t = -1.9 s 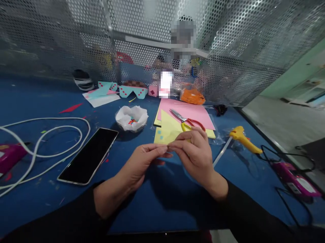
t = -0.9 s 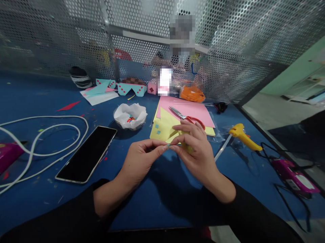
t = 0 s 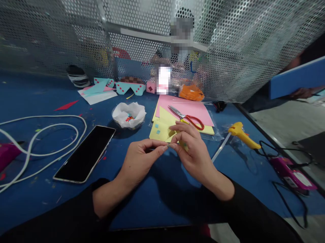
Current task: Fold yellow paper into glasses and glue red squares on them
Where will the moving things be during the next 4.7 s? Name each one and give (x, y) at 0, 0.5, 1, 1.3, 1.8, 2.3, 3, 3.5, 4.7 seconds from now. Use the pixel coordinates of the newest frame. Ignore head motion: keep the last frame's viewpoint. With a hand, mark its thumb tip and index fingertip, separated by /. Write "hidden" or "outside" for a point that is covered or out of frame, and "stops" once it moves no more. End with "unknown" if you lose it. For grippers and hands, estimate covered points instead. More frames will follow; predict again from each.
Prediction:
yellow paper glasses with blue squares: (165, 133) (172, 138) (173, 138) (170, 137) (170, 136) (169, 138) (170, 141) (170, 136) (168, 130)
left hand: (169, 146)/(169, 145) (174, 152)/(173, 158) (170, 145)/(170, 148) (169, 144)/(170, 147) (170, 146)/(170, 148) (168, 145)/(168, 148) (170, 145)/(166, 151) (167, 141)/(165, 145) (160, 134)/(155, 140)
right hand: (172, 142)/(172, 145) (178, 137)/(180, 141) (178, 138)/(179, 143) (173, 142)/(172, 145) (172, 142)/(172, 146) (176, 138)/(176, 132) (176, 138)/(174, 133) (179, 134)/(177, 130) (190, 118)/(182, 112)

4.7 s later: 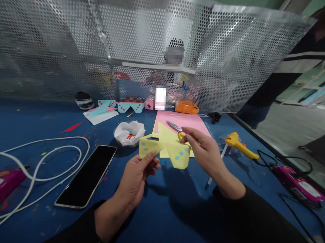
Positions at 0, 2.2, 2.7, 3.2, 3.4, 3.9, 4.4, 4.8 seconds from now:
yellow paper glasses with blue squares: (167, 146) (175, 162) (175, 161) (172, 158) (166, 149) stops
left hand: (159, 152)/(155, 157) (162, 159)/(160, 166) (162, 158)/(160, 168) (162, 155)/(158, 164) (158, 153)/(154, 156) (158, 153)/(155, 157) (159, 151)/(155, 154) (160, 152)/(158, 157)
right hand: (185, 135)/(179, 128) (149, 135)/(152, 116) (144, 131)/(151, 111) (147, 124)/(155, 110) (166, 108)/(166, 106) (199, 120)/(190, 125) (185, 151)/(184, 141) (185, 151)/(181, 149)

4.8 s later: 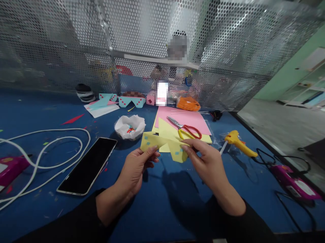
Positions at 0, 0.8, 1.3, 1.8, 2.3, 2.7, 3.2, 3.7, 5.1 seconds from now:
left hand: (160, 146)/(157, 151) (159, 145)/(156, 151) (156, 143)/(157, 148) (154, 141)/(156, 149) (158, 145)/(156, 150) (155, 143)/(156, 147) (155, 143)/(155, 149) (141, 137)/(141, 145) unknown
right hand: (184, 146)/(180, 145) (188, 144)/(185, 149) (187, 145)/(184, 149) (190, 143)/(187, 145) (187, 146)/(183, 149) (188, 145)/(184, 149) (186, 146)/(183, 151) (190, 143)/(186, 145) (166, 159)/(162, 151)

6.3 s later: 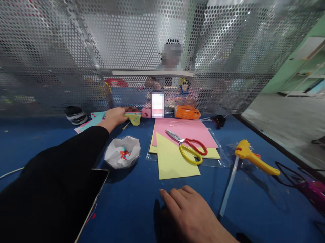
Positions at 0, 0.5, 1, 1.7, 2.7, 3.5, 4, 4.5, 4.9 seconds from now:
notched yellow paper sheet: (172, 161) (172, 161) (172, 161) (172, 161) (177, 166) (189, 192) hidden outside hidden
left hand: (130, 117)/(128, 113) (137, 121)/(133, 112) unknown
right hand: (167, 201)/(160, 193) (167, 201)/(160, 193) (166, 202)/(160, 194) (167, 203)/(161, 195) (182, 173)/(181, 174) (189, 175)/(194, 154) (197, 170)/(187, 152) (187, 187)/(179, 177) (195, 213)/(182, 200)

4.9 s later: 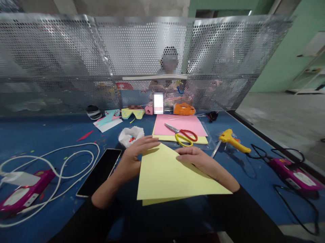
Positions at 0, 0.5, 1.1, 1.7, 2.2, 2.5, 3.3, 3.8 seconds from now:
notched yellow paper sheet: (170, 175) (168, 185) (165, 194) (166, 194) (165, 176) (163, 174) (161, 170) (159, 169)

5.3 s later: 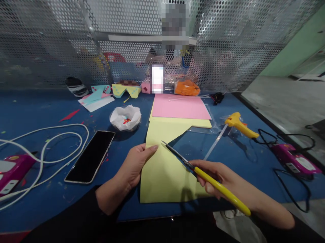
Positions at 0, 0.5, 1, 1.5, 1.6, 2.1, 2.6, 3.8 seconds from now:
notched yellow paper sheet: (161, 159) (161, 165) (161, 167) (161, 167) (161, 167) (161, 166) (162, 167) (161, 169)
scissors with red and yellow handles: (196, 170) (188, 167) (188, 168) (188, 168) (189, 168) (188, 170) (187, 169) (183, 169)
left hand: (161, 148)/(162, 146) (162, 148)/(161, 150) (162, 148)/(162, 149) (163, 148)/(162, 150) (163, 148)/(163, 150) (160, 143)/(159, 145) (160, 144)/(160, 146) (157, 141)/(155, 146)
right hand: (197, 188)/(185, 167) (190, 183)/(179, 167) (186, 178)/(177, 169) (185, 179)/(177, 174) (185, 180)/(177, 174) (186, 182)/(177, 168) (185, 183)/(176, 166) (181, 181)/(175, 170)

